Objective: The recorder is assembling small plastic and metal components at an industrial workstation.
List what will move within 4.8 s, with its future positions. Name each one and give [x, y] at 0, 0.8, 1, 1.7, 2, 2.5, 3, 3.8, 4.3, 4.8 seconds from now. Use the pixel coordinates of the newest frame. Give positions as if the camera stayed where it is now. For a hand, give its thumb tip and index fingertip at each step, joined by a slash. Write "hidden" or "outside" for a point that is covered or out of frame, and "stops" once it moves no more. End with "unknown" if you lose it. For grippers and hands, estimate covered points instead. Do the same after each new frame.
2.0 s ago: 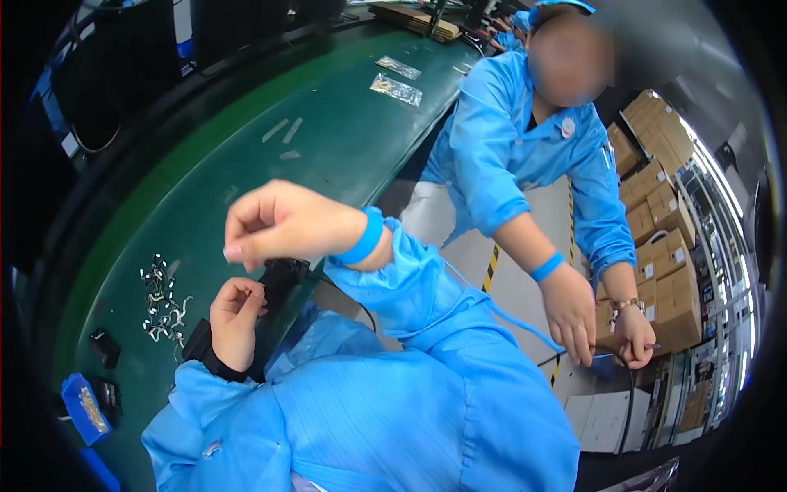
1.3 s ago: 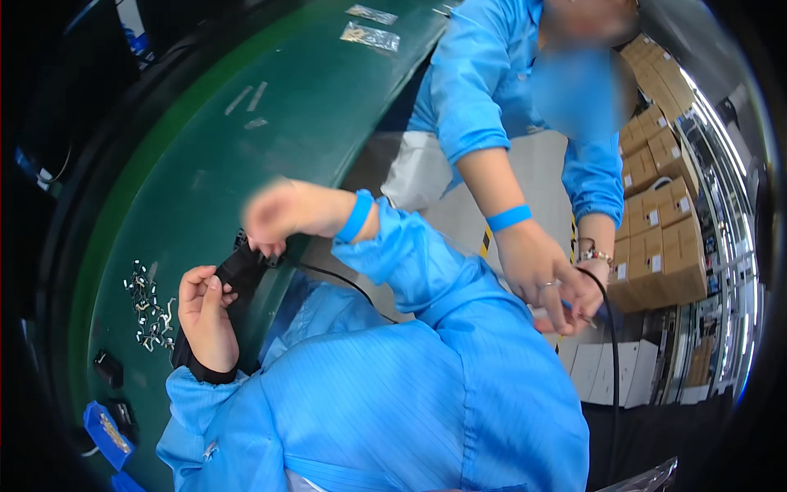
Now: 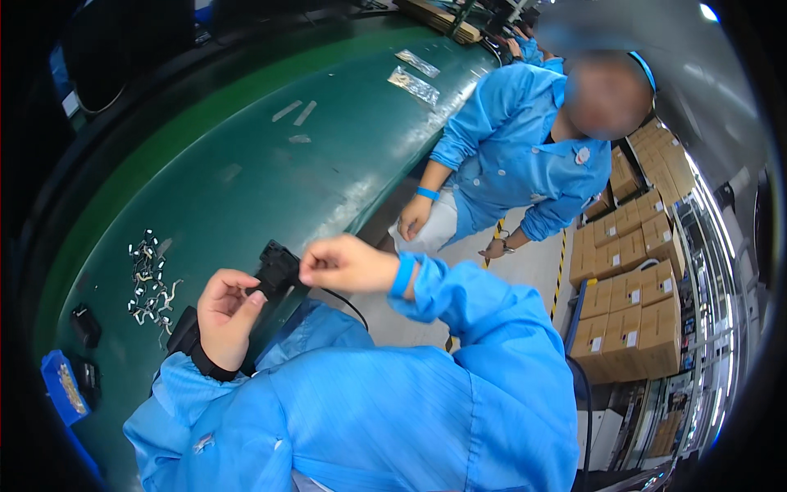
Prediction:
black device with strap and cord: [277, 268] [281, 263] [280, 268] [277, 281] [276, 261] [290, 279] [296, 380] [294, 334] [289, 328] [289, 323]
left hand: [258, 299]/[251, 281] [268, 311]/[260, 301] [268, 309]/[261, 303] [241, 300]/[236, 293] [232, 293]/[228, 280] [266, 308]/[261, 297] [243, 370]/[234, 353] [264, 350]/[260, 345] [270, 351]/[269, 344] [272, 351]/[269, 342]
right hand: [303, 285]/[309, 286] [274, 408]/[267, 396] [247, 401]/[239, 395] [329, 309]/[318, 303] [180, 438]/[161, 414] [379, 277]/[368, 263] [403, 324]/[414, 314] [434, 373]/[440, 363] [434, 370]/[441, 362] [422, 360]/[428, 352]

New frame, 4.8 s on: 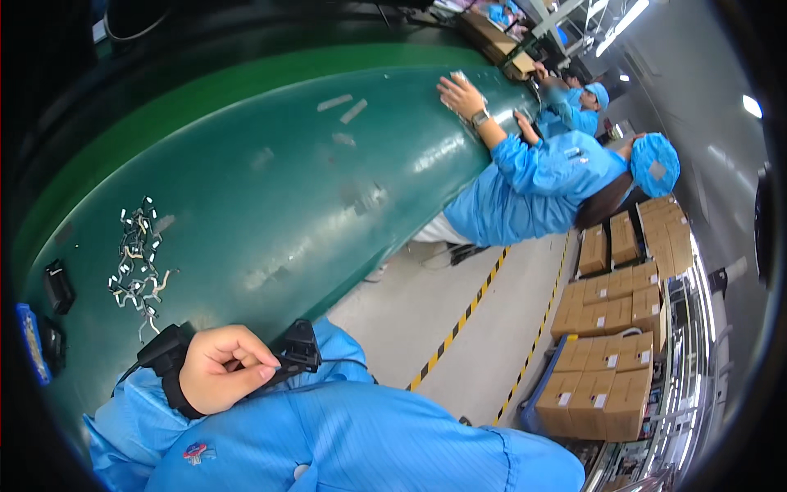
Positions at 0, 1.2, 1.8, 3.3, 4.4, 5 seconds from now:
black device with strap and cord: [295, 348] [281, 335] [298, 336] [332, 352] [230, 364] [225, 387]
left hand: [269, 376]/[268, 366] [232, 359]/[221, 347] [264, 360]/[267, 355] [303, 332]/[306, 331] [190, 354]/[194, 353] [188, 372]/[195, 372]
right hand: [402, 387]/[408, 379] [537, 285]/[535, 271] [444, 324]/[431, 326] [345, 273]/[341, 269] [258, 343]/[248, 341] [227, 362]/[223, 359]

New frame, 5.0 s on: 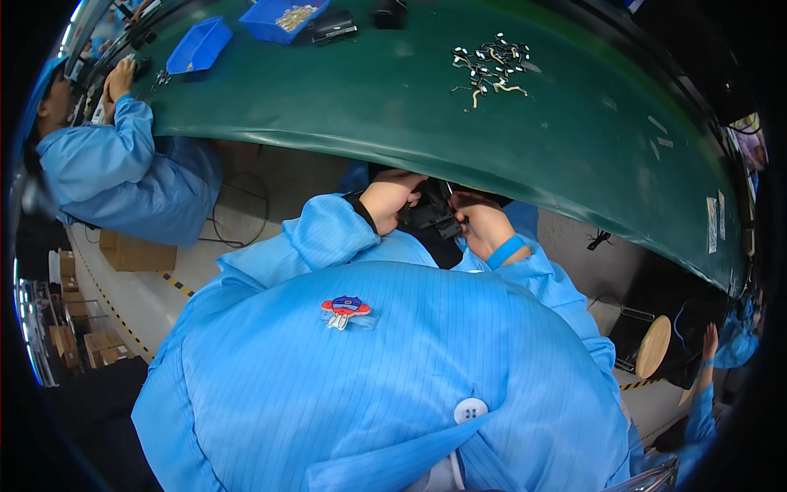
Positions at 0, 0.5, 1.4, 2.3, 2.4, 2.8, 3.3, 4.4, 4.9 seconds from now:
black device with strap and cord: [433, 214] [434, 216] [451, 222] [638, 253] [668, 262] [681, 235] [648, 240] hidden hidden
left hand: [429, 170]/[431, 178] [427, 176]/[432, 180] [431, 247]/[443, 220] [611, 292]/[625, 293] [610, 275]/[633, 276] [605, 252]/[616, 242] [582, 254]/[597, 250] [605, 239]/[613, 233] [456, 14]/[461, 10]
right hand: [454, 204]/[453, 200] [457, 209]/[456, 203] [478, 214]/[479, 202] [614, 278]/[614, 255] [650, 295]/[661, 265] [685, 232]/[690, 196] [617, 173]/[635, 139] [720, 194]/[720, 197] [663, 83]/[638, 71]

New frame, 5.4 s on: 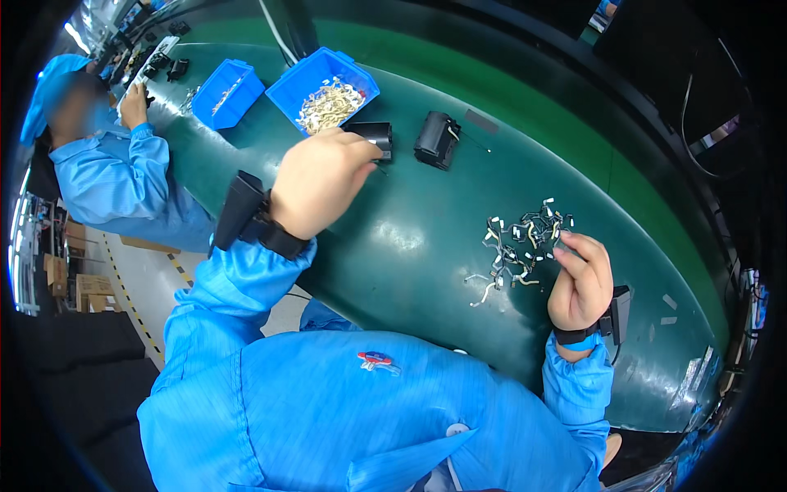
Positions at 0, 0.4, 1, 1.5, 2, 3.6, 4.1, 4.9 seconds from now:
black plastic housing: [368, 140] [367, 137] [286, 63] [284, 63] [450, 224] [457, 230] stops
left hand: [369, 171]/[375, 157] [358, 159]/[363, 141] [257, 71]/[267, 74] [261, 69]/[272, 69] [426, 257]/[449, 246] [436, 234]/[435, 228] [436, 233]/[442, 226] [296, 104]/[294, 99]
right hand: [568, 260]/[563, 256] [561, 269]/[559, 267] [556, 276]/[555, 270] [557, 272]/[553, 268] [557, 276]/[553, 271] stops

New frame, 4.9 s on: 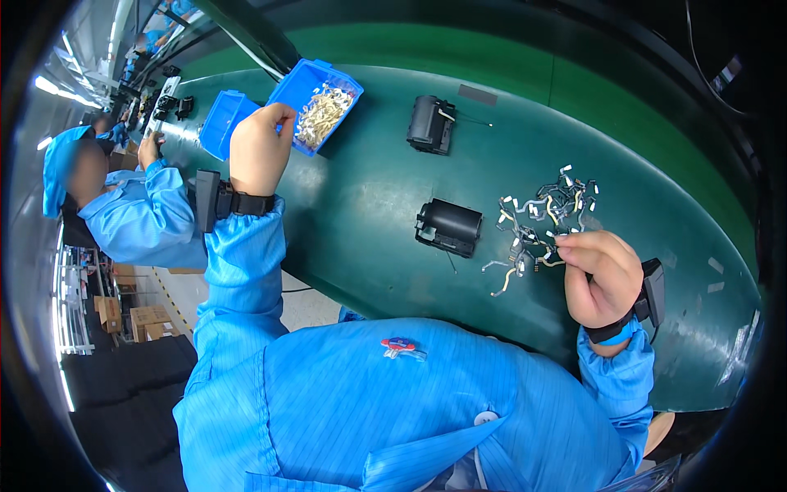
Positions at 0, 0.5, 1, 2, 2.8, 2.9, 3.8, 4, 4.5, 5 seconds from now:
black plastic housing: [449, 228] [456, 206] [441, 179] stops
small beige ribbon cable: hidden hidden hidden [505, 244] [542, 246] [545, 248] [539, 251] [538, 251] [537, 257] [528, 268]
left hand: [290, 122]/[287, 119] [443, 235]/[470, 179] [493, 215]/[507, 201] [506, 217]/[520, 209] [528, 256]/[540, 238] [531, 257]/[541, 240] [536, 266]/[536, 255] [504, 217]/[511, 214] [311, 125]/[308, 111] [515, 294]/[519, 285]
right hand: [578, 260]/[571, 256] [582, 256]/[577, 247] [554, 265]/[548, 258] [555, 237]/[553, 220] [549, 256]/[555, 249] [549, 257]/[557, 249] [556, 258]/[557, 255] [566, 245]/[565, 244] [557, 251]/[559, 251] [538, 294]/[538, 282]

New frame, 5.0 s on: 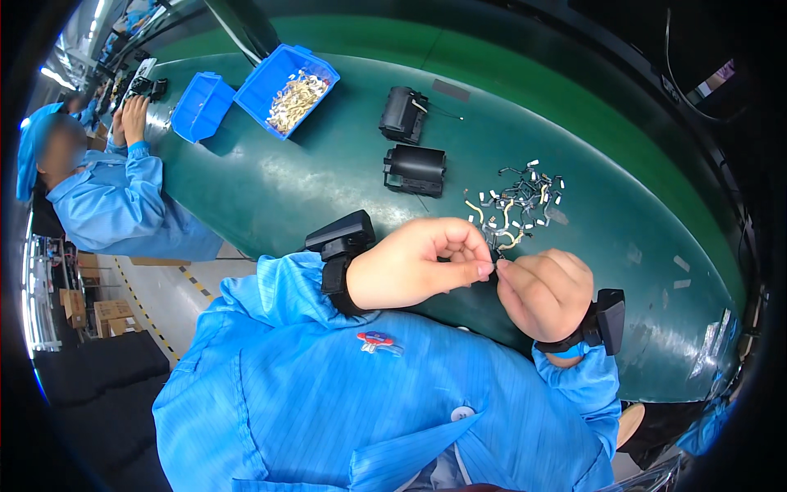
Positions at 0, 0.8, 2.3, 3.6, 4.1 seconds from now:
black plastic housing: [414, 170] [427, 170] [522, 224] stops
small beige ribbon cable: [498, 255] hidden [528, 235] [525, 231] [524, 214]
left hand: [485, 280]/[489, 271] [396, 186]/[400, 179] [496, 245]/[511, 228] [486, 229]/[488, 218] [484, 216]/[485, 204]
right hand: [507, 281]/[508, 268] [499, 276]/[503, 268] [507, 271]/[523, 196] [511, 268]/[525, 197] [524, 265]/[535, 191]

